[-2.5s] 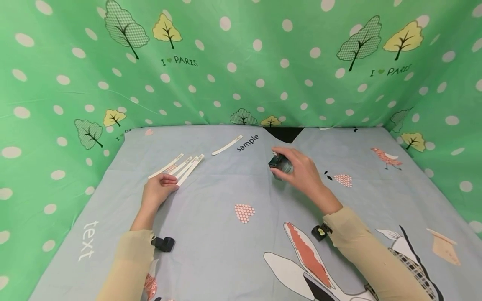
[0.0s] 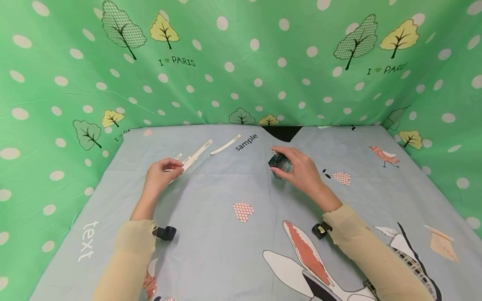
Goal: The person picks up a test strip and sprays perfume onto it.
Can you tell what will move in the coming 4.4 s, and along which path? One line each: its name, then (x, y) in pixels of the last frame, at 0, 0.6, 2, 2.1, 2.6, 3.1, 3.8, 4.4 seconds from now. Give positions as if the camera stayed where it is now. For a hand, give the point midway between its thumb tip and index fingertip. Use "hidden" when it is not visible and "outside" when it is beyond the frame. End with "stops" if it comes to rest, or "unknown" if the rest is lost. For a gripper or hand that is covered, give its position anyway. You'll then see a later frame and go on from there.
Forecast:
white paper test strip: (197, 156) (209, 151) (229, 150) (231, 150) (236, 153) (241, 155) stops
left hand: (177, 168) (189, 162) (208, 161) (209, 160) (215, 163) (220, 165) (225, 165) (224, 164)

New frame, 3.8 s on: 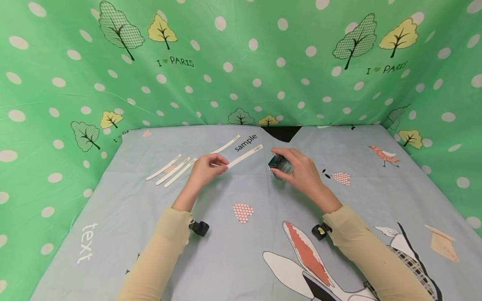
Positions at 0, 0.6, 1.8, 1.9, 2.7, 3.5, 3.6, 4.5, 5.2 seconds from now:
white paper test strip: (245, 156) (244, 155) (239, 150) (239, 150) (237, 148) stops
left hand: (224, 166) (223, 165) (219, 160) stops

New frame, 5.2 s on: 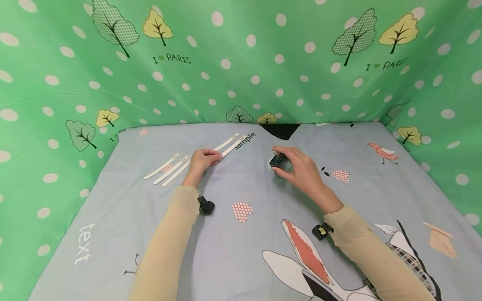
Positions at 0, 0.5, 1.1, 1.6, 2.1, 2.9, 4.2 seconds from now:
left hand: (217, 155) (214, 154) (202, 151) (193, 153) (185, 156) (175, 163) (162, 172)

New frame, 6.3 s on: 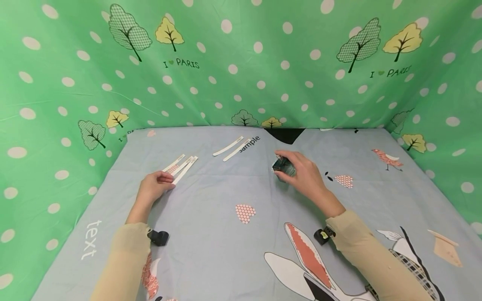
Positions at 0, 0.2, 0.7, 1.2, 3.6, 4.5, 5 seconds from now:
white paper test strip: (185, 171) (185, 170) (188, 171) (188, 169) (199, 164) (203, 163) (205, 162)
left hand: (169, 183) (168, 184) (169, 183) (169, 181) (181, 175) (185, 174) (187, 173)

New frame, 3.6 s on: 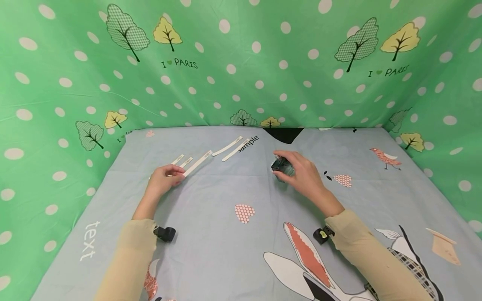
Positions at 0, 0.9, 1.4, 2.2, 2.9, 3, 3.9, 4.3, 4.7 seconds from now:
white paper test strip: (197, 164) (201, 163) (204, 162) (212, 160) (219, 160) (220, 160) (229, 157) (234, 157) (237, 157)
left hand: (179, 176) (184, 174) (186, 174) (194, 171) (200, 171) (201, 171) (210, 168) (214, 168) (218, 167)

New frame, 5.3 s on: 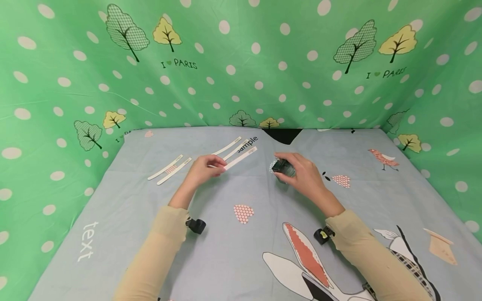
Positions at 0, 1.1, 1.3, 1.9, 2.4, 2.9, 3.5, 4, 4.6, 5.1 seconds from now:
left hand: (222, 168) (222, 165) (224, 164) (227, 162) (228, 161) (229, 160) (231, 161) (229, 160) (221, 160) (214, 159)

